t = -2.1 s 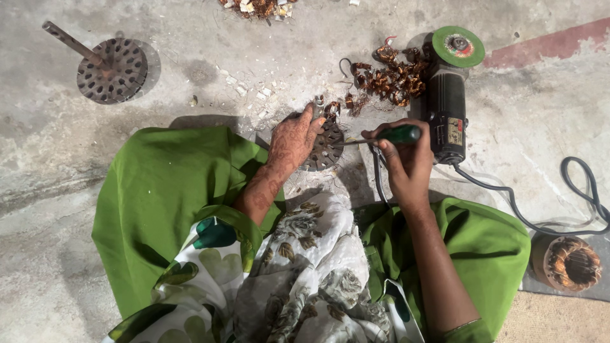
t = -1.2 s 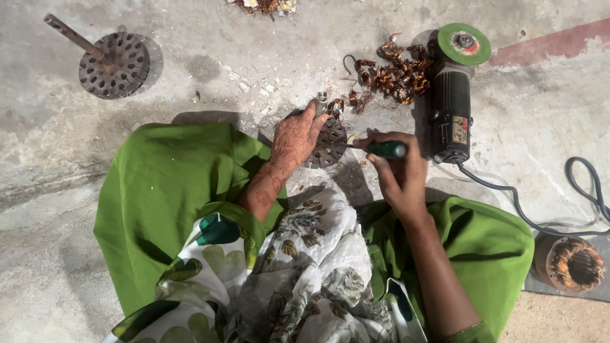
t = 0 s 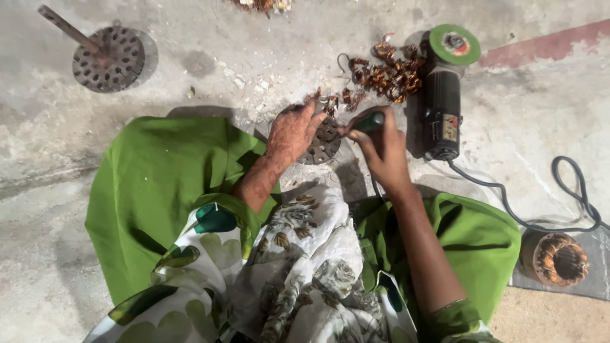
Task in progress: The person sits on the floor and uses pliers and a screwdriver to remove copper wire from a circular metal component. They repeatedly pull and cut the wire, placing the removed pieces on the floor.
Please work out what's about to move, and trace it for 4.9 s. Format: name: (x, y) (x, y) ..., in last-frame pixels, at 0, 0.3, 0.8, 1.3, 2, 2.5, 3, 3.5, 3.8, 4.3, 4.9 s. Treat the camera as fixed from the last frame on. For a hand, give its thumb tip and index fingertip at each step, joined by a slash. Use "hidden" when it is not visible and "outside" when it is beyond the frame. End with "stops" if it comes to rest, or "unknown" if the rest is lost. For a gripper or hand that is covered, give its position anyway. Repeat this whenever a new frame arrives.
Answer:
green-handled screwdriver: (362, 126) (399, 137) (377, 133) (380, 134) (344, 181) (392, 147) (381, 148) (375, 160) (369, 157) (371, 161) (377, 154)
left hand: (322, 116)/(312, 102) (331, 127)/(321, 107) (334, 129)/(324, 109) (335, 131)/(325, 109) (331, 138)/(325, 110) (316, 102)/(319, 132) (315, 98)/(316, 136) (314, 98)/(313, 134) (316, 97)/(313, 135) stops
right hand: (355, 131)/(369, 118) (402, 136)/(419, 124) (381, 131)/(397, 120) (386, 129)/(403, 120) (343, 173)/(355, 166) (404, 140)/(415, 135) (387, 144)/(396, 138) (376, 163)/(385, 153) (370, 163)/(377, 153) (372, 166)/(382, 157) (383, 148)/(393, 146)

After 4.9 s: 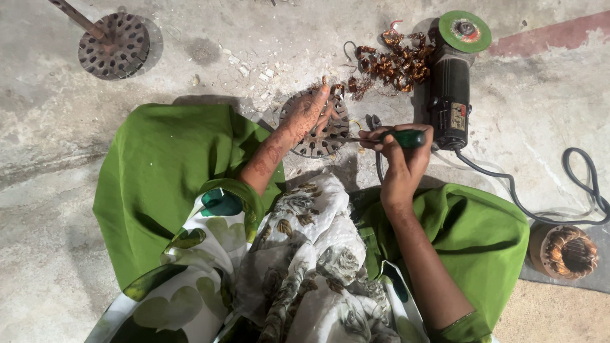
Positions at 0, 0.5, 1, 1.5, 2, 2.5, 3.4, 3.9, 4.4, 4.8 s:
green-handled screwdriver: (383, 139) (389, 133) (384, 133) (361, 139) (405, 141) (400, 123) (397, 124) (387, 136) (394, 149) (397, 139)
left hand: (326, 82)/(322, 121) (327, 82)/(321, 122) (327, 83)/(322, 122) (329, 85)/(323, 121) (319, 138)/(301, 95) (317, 133)/(316, 81) stops
right hand: (390, 133)/(400, 131) (395, 125)/(409, 123) (392, 125)/(404, 121) (357, 135)/(370, 126) (416, 133)/(429, 128) (410, 115)/(423, 111) (400, 118)/(417, 112) (387, 138)/(400, 132) (402, 149)/(417, 144) (405, 137)/(418, 135)

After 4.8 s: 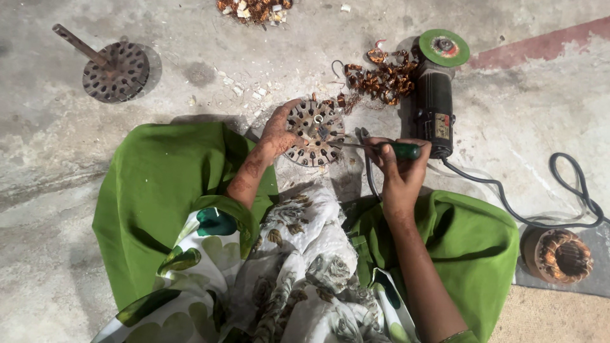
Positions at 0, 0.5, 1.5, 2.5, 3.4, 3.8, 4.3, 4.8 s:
slotted metal stator disc with shaft: (315, 133) (314, 134) (313, 133) (314, 134) (318, 132) (320, 134) (328, 141) (337, 150)
green-handled screwdriver: (379, 148) (384, 147) (382, 147) (380, 148) (371, 149) (412, 144) (418, 156) (436, 154)
left hand: (307, 146)/(303, 99) (308, 146)/(304, 99) (308, 146)/(304, 99) (307, 146)/(304, 100) (313, 143)/(311, 95) (312, 140)/(317, 98) (324, 143)/(328, 110) (330, 164)/(345, 132)
right hand: (387, 146)/(399, 144) (398, 143)/(408, 144) (397, 144)/(407, 145) (398, 144)/(407, 145) (374, 148)/(388, 146) (421, 141)/(433, 142) (425, 146)/(436, 143) (422, 136)/(435, 134)

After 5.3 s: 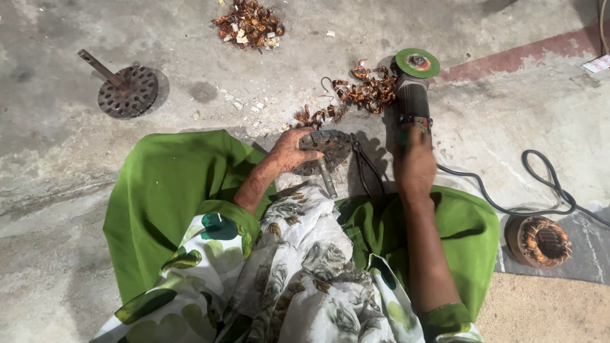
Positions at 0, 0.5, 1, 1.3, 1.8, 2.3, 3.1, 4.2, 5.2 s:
slotted metal stator disc with shaft: (322, 152) (321, 150) (323, 146) (322, 149) (323, 150) (321, 149) (314, 144) stops
green-handled screwdriver: (404, 139) (392, 144) (376, 150) (365, 154) (365, 154) (365, 154) (365, 154) (365, 154) hidden
left hand: (328, 158)/(324, 129) (325, 156)/(325, 132) (327, 155)/(325, 129) (327, 157)/(325, 129) (326, 154)/(321, 127) (322, 151)/(317, 128) (315, 146)/(306, 126) (311, 142)/(308, 127) (312, 142)/(304, 123)
right hand: (395, 144)/(411, 127) (335, 146)/(342, 139) (341, 141)/(344, 127) (347, 142)/(344, 132) (359, 131)/(362, 130) (358, 129)/(365, 116) (379, 112)/(381, 89) (322, 151)/(318, 135) (347, 156)/(353, 149)

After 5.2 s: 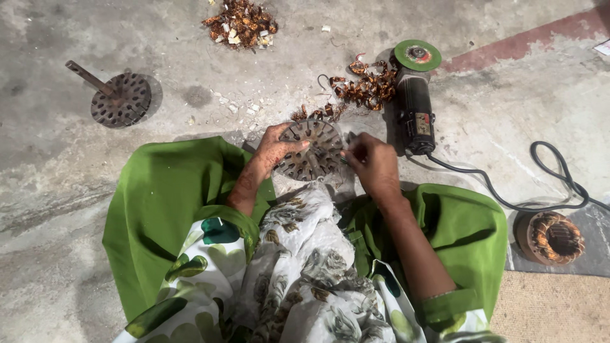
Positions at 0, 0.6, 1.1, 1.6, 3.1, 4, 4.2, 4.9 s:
green-handled screwdriver: hidden (358, 160) (396, 107) (377, 122) (387, 114) (354, 128) (391, 114) (402, 104)
left hand: (308, 146)/(300, 125) (298, 126)/(296, 123) (301, 127)/(302, 127) (304, 129)/(303, 129) (311, 135)/(308, 130) stops
right hand: (345, 159)/(351, 152) (369, 168)/(372, 164) (387, 117)/(383, 116) (370, 125)/(367, 124) (376, 128)/(414, 107) (357, 128)/(385, 101) (376, 121)/(411, 107) (377, 113)/(412, 91)

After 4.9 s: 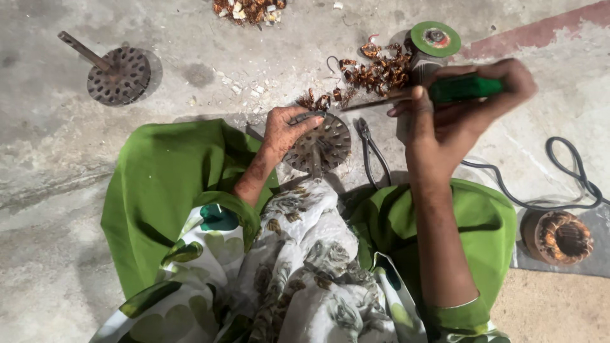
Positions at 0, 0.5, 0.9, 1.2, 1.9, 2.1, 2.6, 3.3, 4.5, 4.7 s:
green-handled screwdriver: (424, 95) (345, 134) (366, 128) (350, 130) (381, 134) stops
dark metal pliers: (372, 151) hidden hidden hidden (366, 145) (365, 145) (376, 142) (341, 182) (336, 172) (337, 173)
left hand: (319, 122)/(315, 116) (319, 120)/(315, 114) (318, 120)/(314, 114) (317, 120)/(311, 113) (313, 115)/(307, 109) (313, 115)/(305, 108) (315, 114)/(306, 105) (317, 116)/(312, 110) stops
right hand: (393, 103)/(435, 81) (349, 127)/(362, 96) (363, 118)/(389, 102) (359, 122)/(363, 118) (380, 157)/(380, 149) (377, 157)/(382, 141) (374, 157)/(393, 138) (348, 188)/(320, 169) (347, 168)/(323, 169) (347, 168)/(327, 175)

